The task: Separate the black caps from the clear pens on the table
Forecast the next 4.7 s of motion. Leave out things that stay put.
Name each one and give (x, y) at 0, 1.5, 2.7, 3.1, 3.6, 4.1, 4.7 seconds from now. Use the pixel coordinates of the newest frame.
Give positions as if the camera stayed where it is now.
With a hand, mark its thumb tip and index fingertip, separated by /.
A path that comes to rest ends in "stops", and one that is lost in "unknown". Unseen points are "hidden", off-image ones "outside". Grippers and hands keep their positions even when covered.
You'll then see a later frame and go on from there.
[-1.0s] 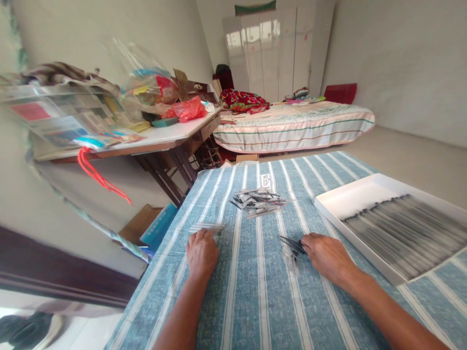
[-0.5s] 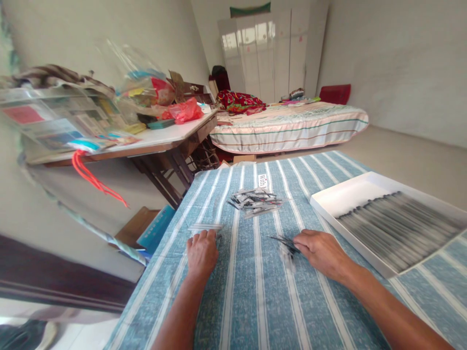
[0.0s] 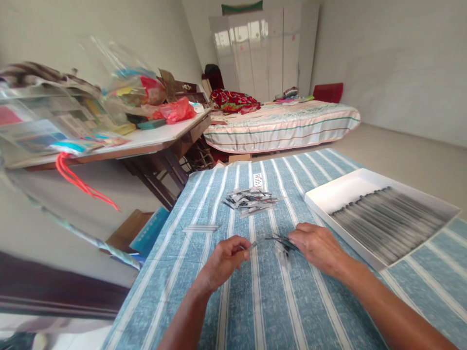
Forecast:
clear pen barrel: (246, 249) (252, 253) (261, 260) (262, 266) (266, 280) (266, 285) (265, 286)
thin black pen refill: (277, 239) (272, 247) hidden hidden hidden hidden hidden
small black end cap: hidden hidden hidden hidden (288, 248) (289, 249) (281, 255)
left hand: (249, 252)/(252, 251) (252, 257)/(258, 257) (273, 269)/(276, 266) (268, 256)/(270, 243) (274, 266)/(279, 252) (276, 266)/(278, 259) (276, 266)/(279, 264)
right hand: (295, 237)/(298, 248) (296, 240)/(301, 252) (278, 258)/(267, 237) (291, 237)/(286, 243) (292, 244)/(291, 252) (291, 251)/(290, 252) (282, 258)/(283, 257)

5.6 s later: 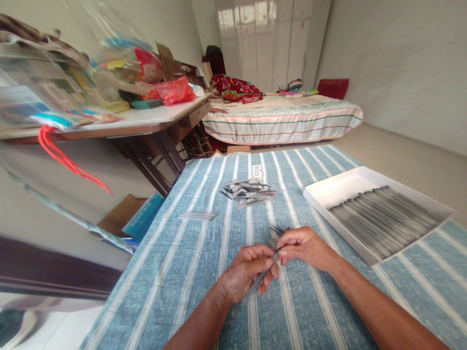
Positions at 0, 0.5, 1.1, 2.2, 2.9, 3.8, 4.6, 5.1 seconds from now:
clear pen barrel: (260, 278) (258, 284) (258, 280) (258, 282) (268, 266) (258, 253) (248, 238) (262, 265)
small black end cap: (277, 252) hidden hidden hidden hidden (255, 225) (228, 227) (257, 232)
clear pen cap: hidden hidden hidden hidden hidden hidden (283, 248) (276, 255)
left hand: (273, 260)/(277, 259) (279, 272)/(280, 267) (277, 265)/(276, 259) (278, 264)/(276, 259) (284, 260)/(284, 272) (264, 240)/(259, 247) (249, 234)/(246, 234) (270, 252)/(271, 248)
right hand: (279, 254)/(279, 253) (277, 257)/(289, 270) (276, 251)/(282, 259) (276, 245)/(287, 261) (278, 241)/(289, 253) (283, 242)/(292, 247) (289, 252)/(293, 253) (281, 259)/(288, 263)

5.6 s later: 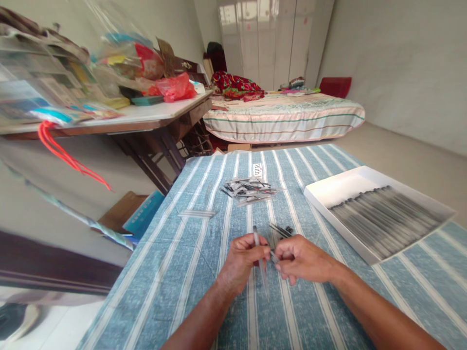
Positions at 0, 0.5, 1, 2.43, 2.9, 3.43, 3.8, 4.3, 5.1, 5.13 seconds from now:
clear pen barrel: (260, 261) (254, 244) (259, 246) (285, 210) (412, 195) (410, 201) hidden hidden hidden hidden
small black end cap: (255, 228) (236, 225) (238, 225) (263, 199) hidden hidden hidden hidden hidden hidden
left hand: (268, 246)/(266, 245) (255, 232)/(254, 233) (258, 233)/(257, 235) (254, 230)/(256, 229) (261, 234)/(260, 232) (259, 236)/(259, 235) (252, 231)/(250, 230) (198, 224)/(200, 220) (206, 222)/(206, 223) (207, 224)/(208, 225)
right hand: (279, 268)/(281, 269) (283, 275)/(286, 276) (279, 272)/(283, 274) (309, 221)/(309, 227) (431, 203)/(429, 208) (430, 204)/(428, 210) (360, 203)/(355, 202) (299, 240)/(299, 244) (306, 240)/(299, 244) (307, 239)/(300, 243)

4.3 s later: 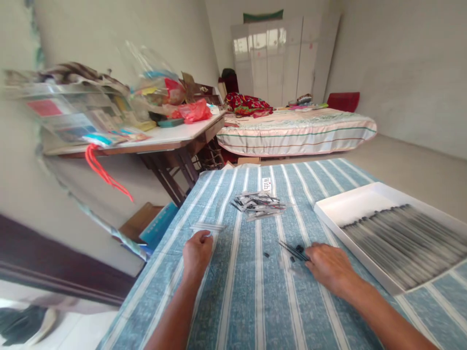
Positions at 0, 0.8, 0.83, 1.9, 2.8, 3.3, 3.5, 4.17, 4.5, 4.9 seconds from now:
clear pen barrel: hidden (211, 227) (212, 227) (262, 257) (267, 267) (262, 281) (264, 286) (269, 286) stops
small black end cap: hidden hidden hidden hidden hidden (301, 248) (301, 248) (299, 251) (288, 253) (286, 255)
left hand: (210, 237)/(212, 233) (217, 235)/(218, 236) (218, 237)/(220, 238) (270, 266)/(275, 275) (273, 267)/(278, 264) (271, 268)/(279, 251) (274, 268)/(281, 255) (279, 270)/(285, 267) (280, 273)/(285, 271) (280, 273)/(286, 274)
right hand: (311, 260)/(311, 264) (319, 260)/(311, 264) (320, 259)/(313, 263) (320, 249)/(318, 256) (299, 256)/(296, 257) (307, 255)/(310, 260) (306, 255)/(308, 259) (303, 254)/(302, 259) (291, 255)/(288, 256) (289, 256)/(283, 256)

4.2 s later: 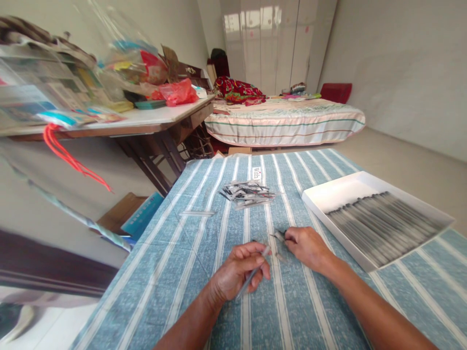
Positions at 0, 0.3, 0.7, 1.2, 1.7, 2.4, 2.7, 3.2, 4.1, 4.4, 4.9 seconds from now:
clear pen barrel: (253, 272) (255, 270) (254, 272) (255, 272) (254, 280) (252, 281) (252, 284) (252, 285) (253, 284) (259, 278) (260, 277)
small black end cap: (285, 238) (273, 240) (271, 242) (269, 245) (275, 257) hidden hidden hidden hidden hidden hidden
left hand: (264, 257)/(270, 254) (265, 259)/(269, 257) (265, 259)/(271, 259) (265, 257)/(271, 262) (266, 266)/(272, 270) (267, 268)/(271, 270) (268, 270)/(271, 270) (269, 271)/(271, 271) (272, 274)/(272, 270) (271, 264)/(276, 273) (271, 266)/(270, 271)
right hand: (288, 240)/(287, 245) (275, 241)/(273, 243) (273, 242)/(268, 243) (272, 244)/(267, 244) (276, 257)/(276, 259) (275, 251)/(279, 264) (273, 251)/(284, 268) (272, 256)/(278, 264) (273, 258)/(285, 267) (273, 253)/(283, 262) (274, 247)/(281, 257)

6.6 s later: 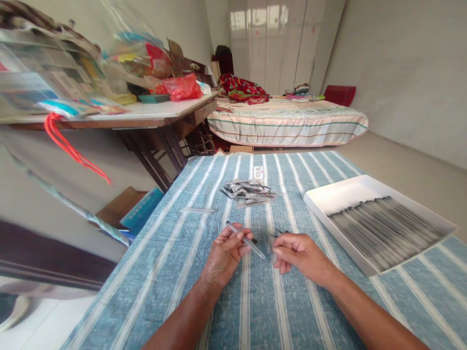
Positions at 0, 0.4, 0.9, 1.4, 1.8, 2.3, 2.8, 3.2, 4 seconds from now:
clear pen barrel: (246, 240) (243, 239) (248, 241) (249, 242) (250, 242) (253, 240) (354, 193) (409, 208) hidden
small black end cap: (228, 223) (220, 228) (220, 229) (223, 231) (224, 234) (228, 231) (336, 185) hidden hidden
clear pen cap: (274, 255) (270, 246) (270, 249) (268, 249) (267, 246) (272, 246) hidden hidden hidden
left hand: (244, 234)/(240, 227) (240, 234)/(234, 232) (240, 234)/(234, 232) (246, 236)/(245, 238) (249, 238)/(247, 239) (254, 238)/(251, 238) (254, 237)/(256, 237) (256, 240)/(257, 240) (196, 220)/(200, 215)
right hand: (274, 250)/(274, 254) (275, 249)/(277, 247) (271, 253)/(272, 248) (268, 253)/(270, 253) (269, 252)/(272, 254) (270, 249)/(273, 256) (377, 203)/(374, 205) (426, 216)/(426, 219) (359, 209)/(356, 207)

